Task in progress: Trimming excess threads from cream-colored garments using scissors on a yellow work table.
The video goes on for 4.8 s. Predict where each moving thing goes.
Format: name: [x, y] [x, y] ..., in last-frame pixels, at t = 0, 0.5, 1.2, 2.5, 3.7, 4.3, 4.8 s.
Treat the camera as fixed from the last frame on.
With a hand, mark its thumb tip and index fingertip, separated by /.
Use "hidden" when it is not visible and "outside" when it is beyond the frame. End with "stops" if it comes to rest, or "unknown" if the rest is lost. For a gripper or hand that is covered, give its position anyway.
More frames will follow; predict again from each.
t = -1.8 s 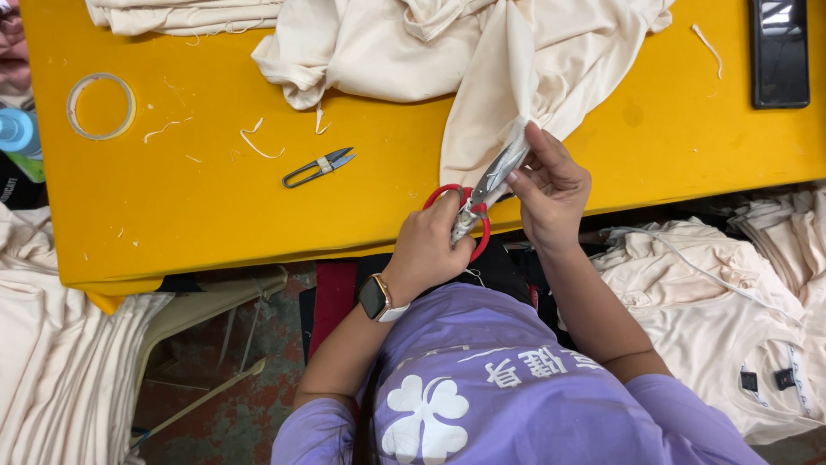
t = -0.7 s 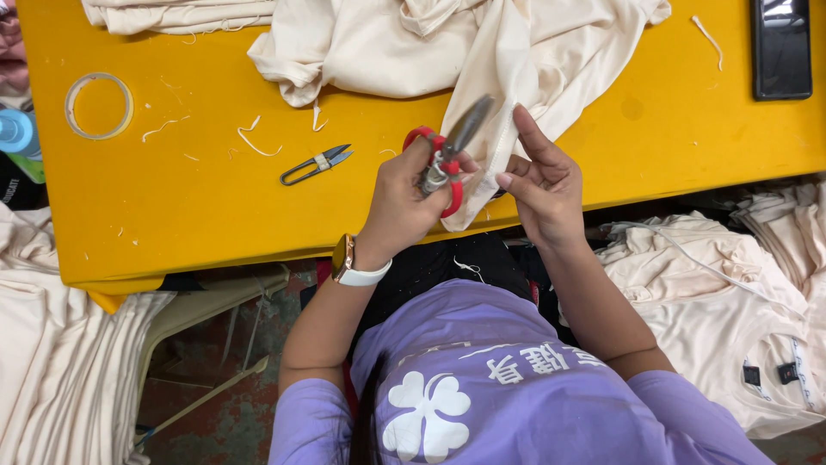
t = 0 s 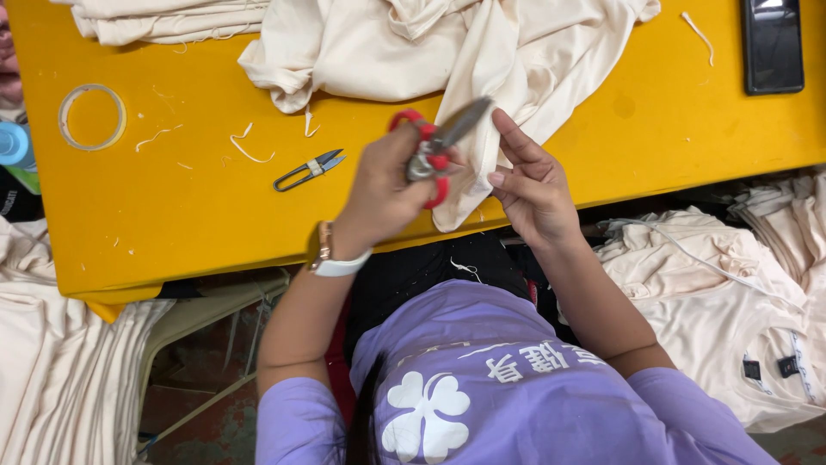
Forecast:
red-handled scissors: [434, 147] [409, 180] [435, 170] [388, 244] [343, 259] [334, 265] [309, 223]
cream T-shirt: [480, 67] [475, 69] [485, 66] [464, 69] [449, 90] [448, 85] [447, 96]
left hand: [452, 181]/[444, 160] [366, 197]/[391, 171] [472, 194]/[446, 180] [415, 265]/[403, 259] [351, 274]/[343, 269] [334, 287]/[326, 286] [339, 239]/[329, 234]
right hand: [491, 180]/[498, 121] [488, 182]/[496, 122] [493, 188]/[497, 138] [469, 119]/[468, 77] [463, 52]/outside [556, 19]/outside [505, 53]/outside

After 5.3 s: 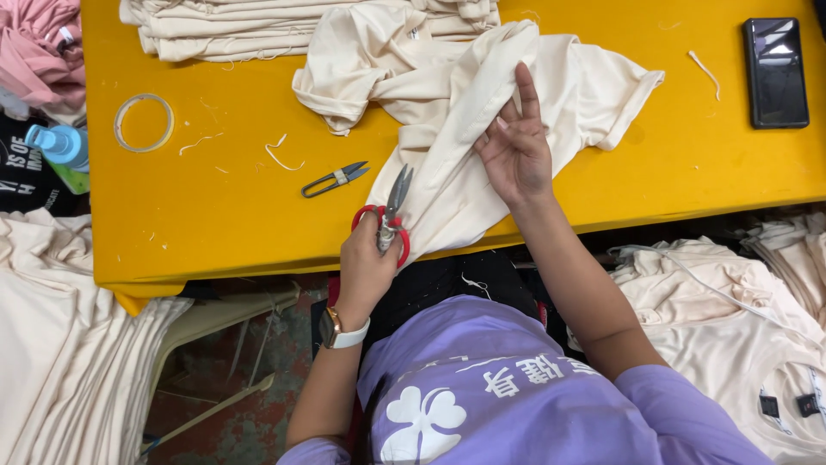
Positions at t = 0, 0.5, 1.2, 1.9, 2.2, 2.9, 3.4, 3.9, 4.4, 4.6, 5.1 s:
red-handled scissors: [388, 218] [364, 264] [404, 247] [456, 208] [461, 205] [463, 199] [406, 176] [358, 142] [431, 172] [431, 172] [427, 182]
left hand: [399, 234]/[387, 234] [380, 287]/[372, 268] [416, 277]/[406, 257] [451, 236]/[441, 227] [456, 235]/[447, 224] [461, 233]/[459, 212] [450, 187]/[430, 170] [411, 136]/[391, 135] [457, 196]/[442, 178] [456, 194]/[439, 180] [462, 202]/[439, 188]
right hand: [497, 124]/[522, 68] [520, 120]/[545, 61] [503, 143]/[515, 114] [490, 176]/[517, 132] [488, 180]/[513, 136] [482, 180]/[505, 136] [476, 181]/[505, 125] [483, 179]/[508, 123] [509, 134]/[528, 70] [505, 135]/[525, 75] [479, 162]/[489, 134]

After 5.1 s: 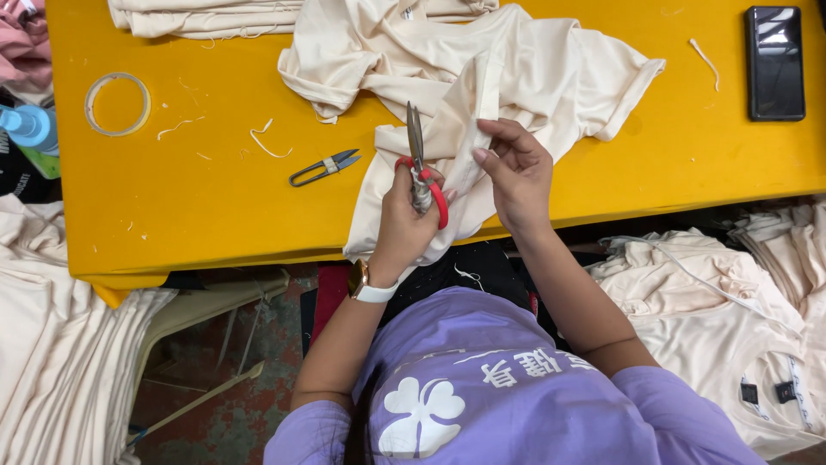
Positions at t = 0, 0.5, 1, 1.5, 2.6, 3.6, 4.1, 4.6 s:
red-handled scissors: [419, 172] [447, 209] [456, 202] [459, 197] [418, 168] outside [289, 145] [365, 192]
cream T-shirt: [465, 97] [461, 96] [461, 97] [459, 96] [458, 97] [454, 21] [469, 62] [456, 59]
left hand: [455, 193]/[432, 178] [441, 240]/[434, 224] [449, 235]/[444, 219] [455, 234]/[450, 214] [440, 197]/[429, 171] [302, 28]/outside [321, 147]/[315, 119] [386, 194]/[385, 169]
right hand: [474, 152]/[484, 122] [482, 167]/[502, 124] [485, 168]/[509, 124] [487, 168]/[511, 123] [482, 164]/[515, 108] outside [491, 114]/[488, 96] [533, 37]/outside

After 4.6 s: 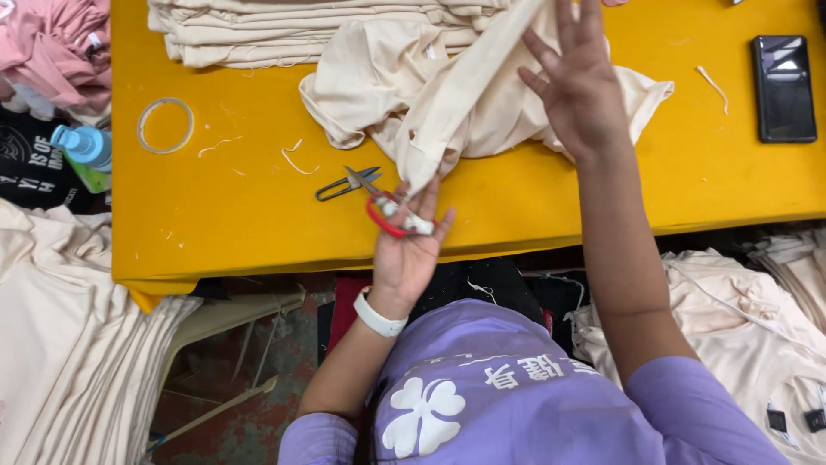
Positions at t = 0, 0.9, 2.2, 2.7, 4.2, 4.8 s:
red-handled scissors: [385, 205] [410, 259] [477, 224] [479, 227] [492, 220] [493, 222]
cream T-shirt: [471, 84] [478, 103] stops
left hand: [404, 208]/[404, 184] [434, 278]/[433, 256] [467, 257]/[465, 229] [469, 262]/[470, 232] [479, 257]/[477, 225] [480, 260]/[480, 228]
right hand: [543, 63]/outside [475, 165]/[493, 158] [509, 201]/[540, 152] [515, 200]/[542, 159] [518, 201]/[544, 158] [523, 200]/[548, 158]

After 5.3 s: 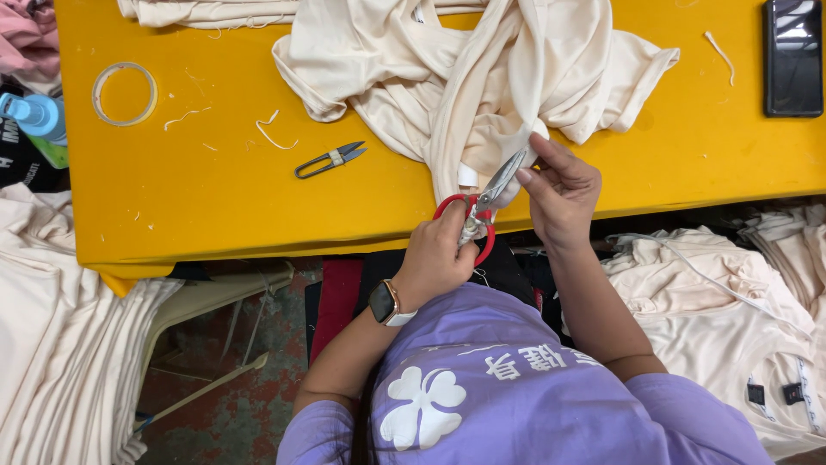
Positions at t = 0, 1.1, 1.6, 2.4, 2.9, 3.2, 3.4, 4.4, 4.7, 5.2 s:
red-handled scissors: [481, 205] [483, 209] [485, 205] [438, 212] [428, 239] [431, 216] [449, 216] [468, 213] [470, 212] [475, 207]
left hand: [468, 244]/[469, 215] [472, 248]/[475, 215] [471, 243]/[477, 209] [465, 232]/[447, 213] [436, 263]/[429, 242] [436, 247]/[425, 224] [444, 248]/[439, 225] [457, 249]/[456, 217] [459, 249]/[460, 218] [463, 245]/[462, 215]
right hand: [518, 176]/[543, 135] [525, 178]/[546, 142] [516, 183]/[545, 134] [503, 169]/[503, 118] [485, 166]/[493, 118] [485, 185]/[506, 137] [490, 188]/[513, 141] [501, 185]/[526, 142] stops

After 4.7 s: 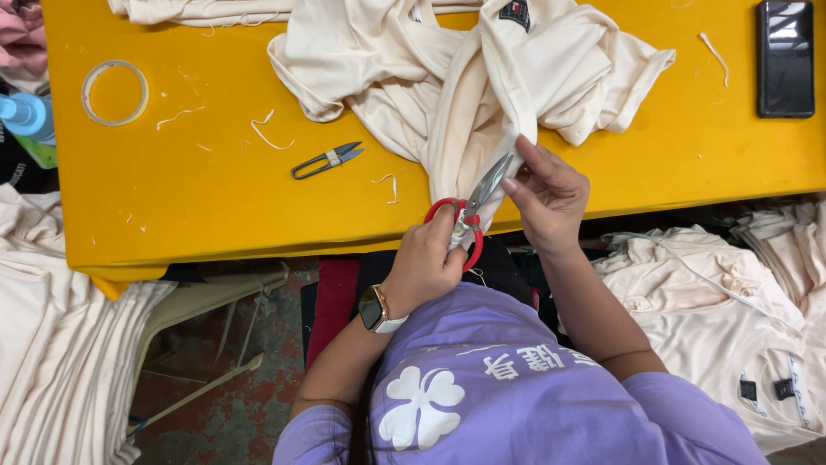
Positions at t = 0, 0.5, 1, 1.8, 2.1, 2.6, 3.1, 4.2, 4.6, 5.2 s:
right hand: [504, 183]/[528, 142] [500, 188]/[528, 138] [507, 180]/[533, 137] [511, 179]/[538, 135] [508, 183]/[538, 135] [511, 186]/[542, 137] [514, 178]/[539, 139] [519, 175]/[543, 136] [513, 178]/[549, 121] [501, 181]/[540, 127]

